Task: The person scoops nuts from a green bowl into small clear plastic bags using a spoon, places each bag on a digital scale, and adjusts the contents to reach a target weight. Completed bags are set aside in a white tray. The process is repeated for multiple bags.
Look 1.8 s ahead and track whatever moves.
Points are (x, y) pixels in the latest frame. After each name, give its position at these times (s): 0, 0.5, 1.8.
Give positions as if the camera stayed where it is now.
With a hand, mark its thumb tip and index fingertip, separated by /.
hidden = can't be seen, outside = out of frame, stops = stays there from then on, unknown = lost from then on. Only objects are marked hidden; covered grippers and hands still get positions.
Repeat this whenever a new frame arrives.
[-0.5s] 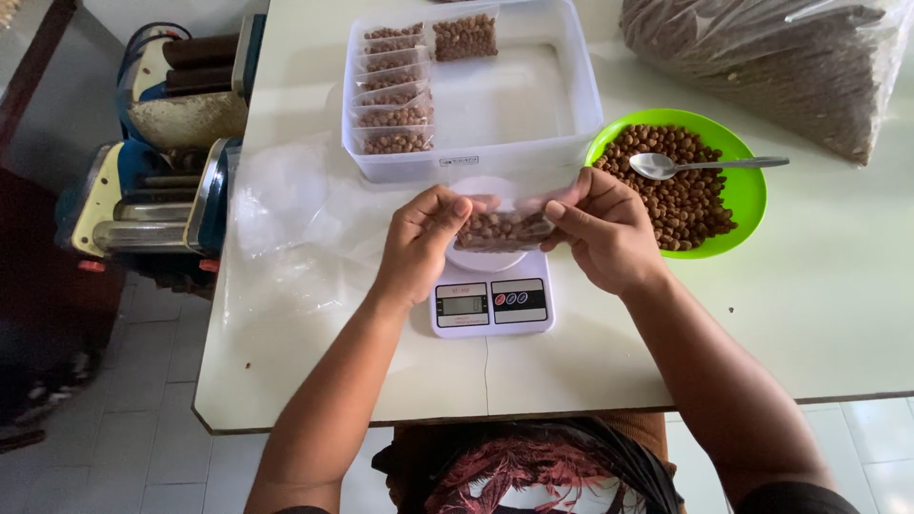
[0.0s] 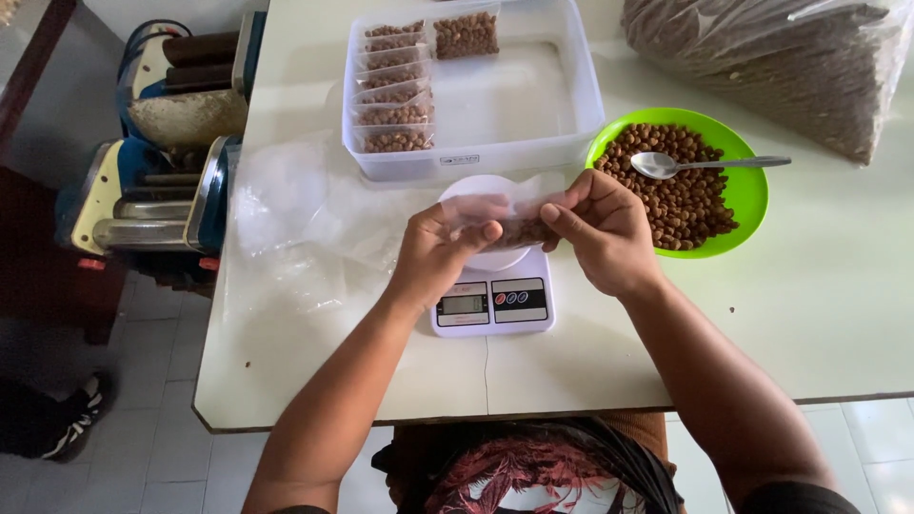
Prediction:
left hand: (502, 226)/(507, 211) (492, 223)/(493, 205) (493, 227)/(487, 214)
right hand: (552, 209)/(560, 208) (551, 203)/(558, 202) (522, 232)/(525, 217)

